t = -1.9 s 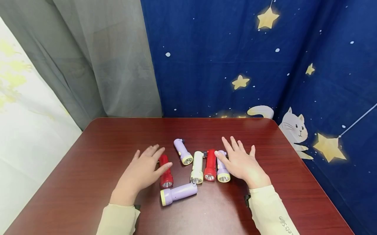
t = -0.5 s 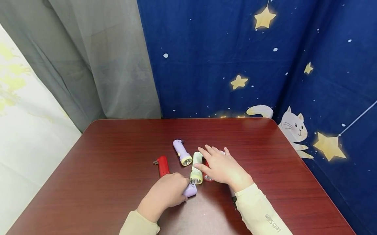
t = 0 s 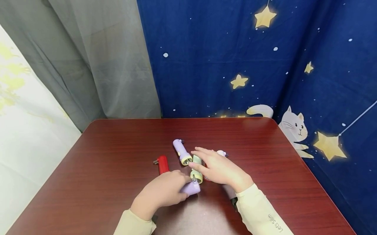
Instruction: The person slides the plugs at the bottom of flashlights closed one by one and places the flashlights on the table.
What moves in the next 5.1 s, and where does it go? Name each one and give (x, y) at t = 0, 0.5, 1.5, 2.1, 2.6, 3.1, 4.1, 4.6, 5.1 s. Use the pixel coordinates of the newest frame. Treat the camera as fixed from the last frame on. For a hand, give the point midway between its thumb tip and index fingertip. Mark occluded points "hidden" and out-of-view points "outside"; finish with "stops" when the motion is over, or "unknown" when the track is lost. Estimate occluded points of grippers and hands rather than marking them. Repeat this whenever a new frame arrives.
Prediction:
purple flashlight: (184, 190) (185, 170) (192, 154) (190, 155) (187, 154) (187, 154) (189, 155) stops
left hand: (185, 191) (187, 169) (194, 154) (192, 156) (189, 155) (190, 154) (192, 156) stops
right hand: (187, 159) (189, 152) (198, 140) (194, 143) (195, 146) (195, 149) (198, 151) (201, 153) (200, 150)

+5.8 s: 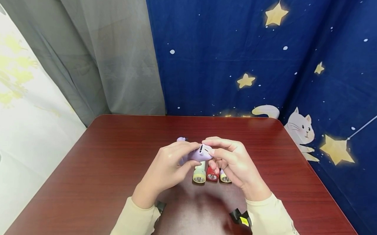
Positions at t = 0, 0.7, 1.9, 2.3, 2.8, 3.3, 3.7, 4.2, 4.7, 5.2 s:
purple flashlight: (197, 154) (196, 154) (181, 142) (170, 126) (164, 115) (154, 117) (153, 120) stops
left hand: (196, 156) (195, 155) (180, 136) (165, 119) (159, 108) (149, 111) (147, 115) (146, 112) (144, 109) (163, 136)
right hand: (204, 148) (204, 148) (203, 146) (196, 159) (193, 164) (192, 166) (192, 167) stops

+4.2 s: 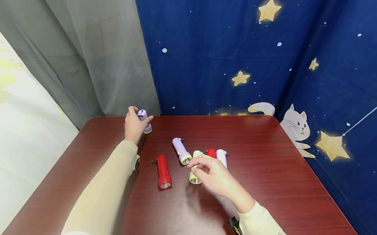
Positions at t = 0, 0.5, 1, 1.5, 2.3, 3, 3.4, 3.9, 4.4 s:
red flashlight: (163, 172) (163, 172) (163, 172) (163, 172) (164, 172) (177, 161) (187, 162) (191, 160) (187, 158)
left hand: (140, 113) (137, 110) (157, 138) (165, 168) (165, 172) (178, 162) (189, 165) (184, 154) (189, 156)
right hand: (187, 170) (186, 171) (188, 171) (187, 172) (185, 174) (185, 162) (185, 155) (189, 156) (187, 160)

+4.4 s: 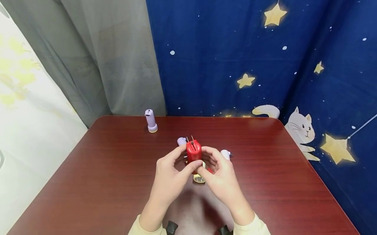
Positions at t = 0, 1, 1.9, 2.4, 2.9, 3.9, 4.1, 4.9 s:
red flashlight: (194, 154) (201, 160) stops
right hand: (193, 158) (201, 152) (200, 154) (200, 156) (200, 156) (199, 158) stops

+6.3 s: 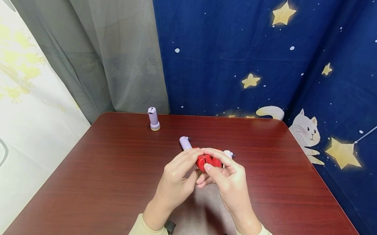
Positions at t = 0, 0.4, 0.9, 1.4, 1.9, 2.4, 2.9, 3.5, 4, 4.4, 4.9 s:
red flashlight: (203, 163) (204, 162) (184, 140) (179, 130) (177, 126) (175, 124) (175, 120) stops
left hand: (196, 159) (197, 160) (183, 141) (177, 125) (174, 121) (172, 118) (172, 117) (171, 120) (170, 121) (169, 123) (178, 138)
right hand: (201, 158) (201, 159) (202, 159) (198, 165) (197, 168) (195, 171) (194, 172) (193, 174) (192, 174) (191, 175) (188, 176)

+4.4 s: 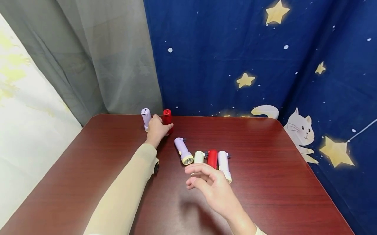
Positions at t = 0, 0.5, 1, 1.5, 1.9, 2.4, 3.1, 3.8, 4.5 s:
purple flashlight: (184, 151) (184, 151) (183, 152) (182, 154) (178, 152) (176, 154) (175, 155) (172, 167) hidden
left hand: (164, 124) (173, 139) (178, 143) (177, 143) (175, 141) (173, 140) (173, 137) (177, 137) (187, 150)
right hand: (184, 177) (182, 179) (181, 180) (179, 182) (179, 183) (178, 183) (179, 181) (184, 176) (188, 160)

